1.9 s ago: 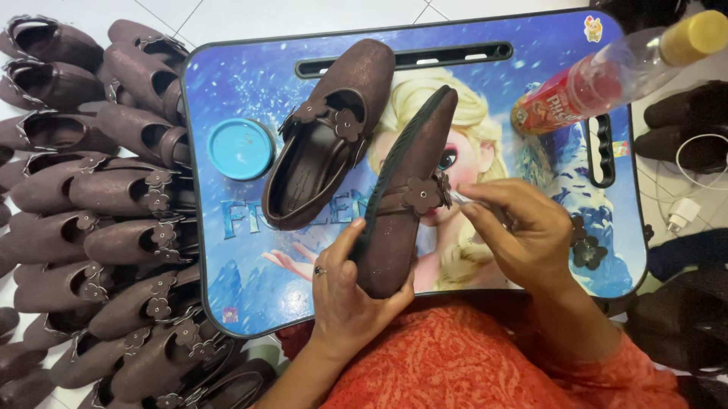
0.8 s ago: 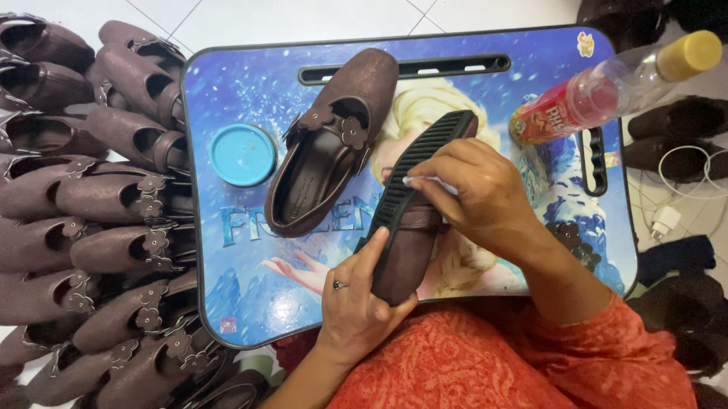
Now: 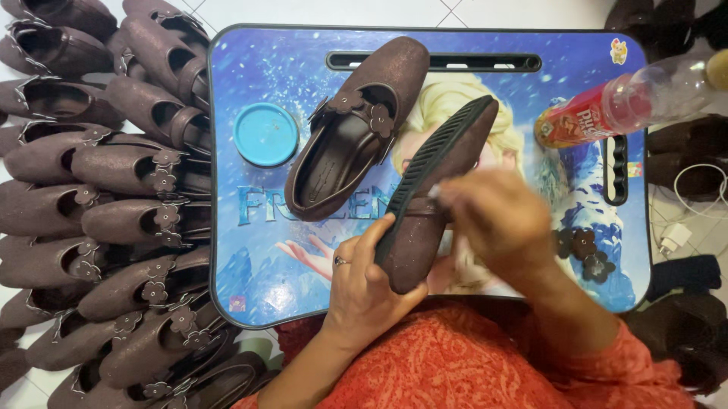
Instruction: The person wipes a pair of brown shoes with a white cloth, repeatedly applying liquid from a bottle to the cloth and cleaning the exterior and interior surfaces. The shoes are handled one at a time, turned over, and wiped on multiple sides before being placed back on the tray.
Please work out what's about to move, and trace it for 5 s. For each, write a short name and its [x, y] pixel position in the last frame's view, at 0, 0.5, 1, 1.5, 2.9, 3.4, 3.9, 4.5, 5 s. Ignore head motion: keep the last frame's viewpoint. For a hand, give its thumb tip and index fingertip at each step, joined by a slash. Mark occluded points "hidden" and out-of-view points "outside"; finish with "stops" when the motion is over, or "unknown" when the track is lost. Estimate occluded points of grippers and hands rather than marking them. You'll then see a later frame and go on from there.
brown shoe with flower strap: [435, 195] [462, 171] [468, 166] [478, 163] [448, 165] [428, 162] [429, 163] [423, 161] [430, 169]
small white cloth: [436, 194] [498, 212] [473, 247] [496, 239] [466, 213] [401, 300] [441, 227] [438, 245] [436, 259]
left hand: [422, 274]/[381, 230] [412, 205]/[429, 174] [401, 190]/[463, 185] [418, 186]/[460, 175] [377, 210]/[430, 189] [356, 209]/[415, 199] [353, 211]/[410, 200] [349, 209]/[392, 194] [344, 210]/[399, 201]
right hand: [451, 196]/[446, 187] [504, 223]/[509, 208] [492, 244]/[494, 240] [502, 249]/[506, 238] [482, 222]/[487, 209] [429, 274]/[421, 269] [444, 250]/[439, 239] [447, 278]/[434, 256] [443, 271]/[438, 256]

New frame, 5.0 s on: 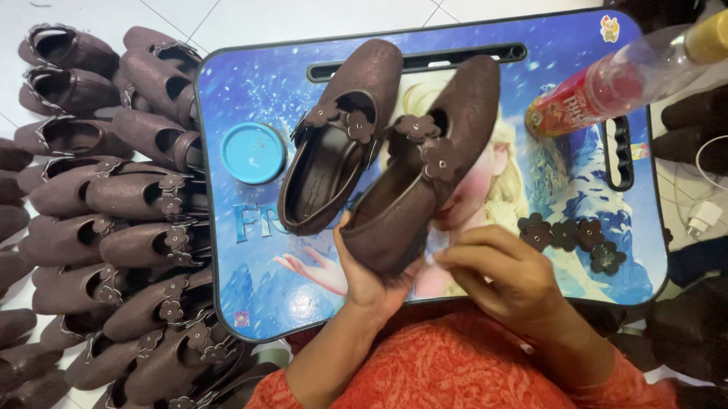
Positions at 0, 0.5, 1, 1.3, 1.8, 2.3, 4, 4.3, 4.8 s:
brown shoe with flower strap: [423, 168] [410, 187] [409, 190] [418, 164] [476, 135] [486, 132] [463, 105] stops
brown shoe with flower strap: [340, 136] [340, 136] [340, 136] [340, 136] [340, 136] [340, 136] [353, 166] [368, 189] [401, 197]
small white cloth: [432, 260] [458, 205] [592, 136] [709, 76] hidden hidden hidden hidden [436, 219]
left hand: [341, 217]/[396, 204] [314, 237]/[375, 217] [295, 244]/[371, 217] [332, 216]/[365, 194] [409, 190]/[419, 165] [424, 208]/[415, 172] [369, 249]/[309, 194] [330, 210]/[311, 206] [387, 129]/[367, 110]
right hand: [441, 272]/[433, 258] [478, 201]/[479, 192] [502, 158]/[502, 146] [697, 91]/[717, 86] outside [707, 43]/[724, 29] [661, 105]/[660, 85] [437, 258]/[422, 242] [450, 231]/[439, 216]

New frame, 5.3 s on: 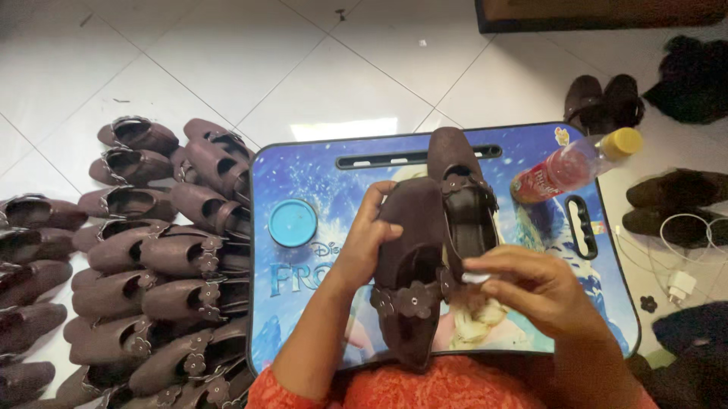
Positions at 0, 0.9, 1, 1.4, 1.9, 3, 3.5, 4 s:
brown shoe with flower strap: [409, 273] [413, 251] [412, 253] [412, 206] [394, 201] [385, 202] [391, 203] [391, 205]
small white cloth: [474, 277] [443, 199] [451, 234] [465, 205] [391, 234] [396, 264] [407, 296] [412, 291]
left hand: [400, 227]/[401, 188] [422, 270]/[416, 203] [422, 270]/[415, 203] [372, 220]/[397, 198] [367, 206]/[371, 194] [373, 204]/[354, 187] [378, 202]/[353, 186] [380, 203]/[353, 186]
right hand: [483, 288]/[465, 265] [458, 207]/[458, 193] [452, 226]/[459, 219] [469, 184]/[473, 175] [407, 242]/[392, 229] [412, 275]/[401, 258] [418, 301]/[408, 290] [416, 299]/[412, 287]

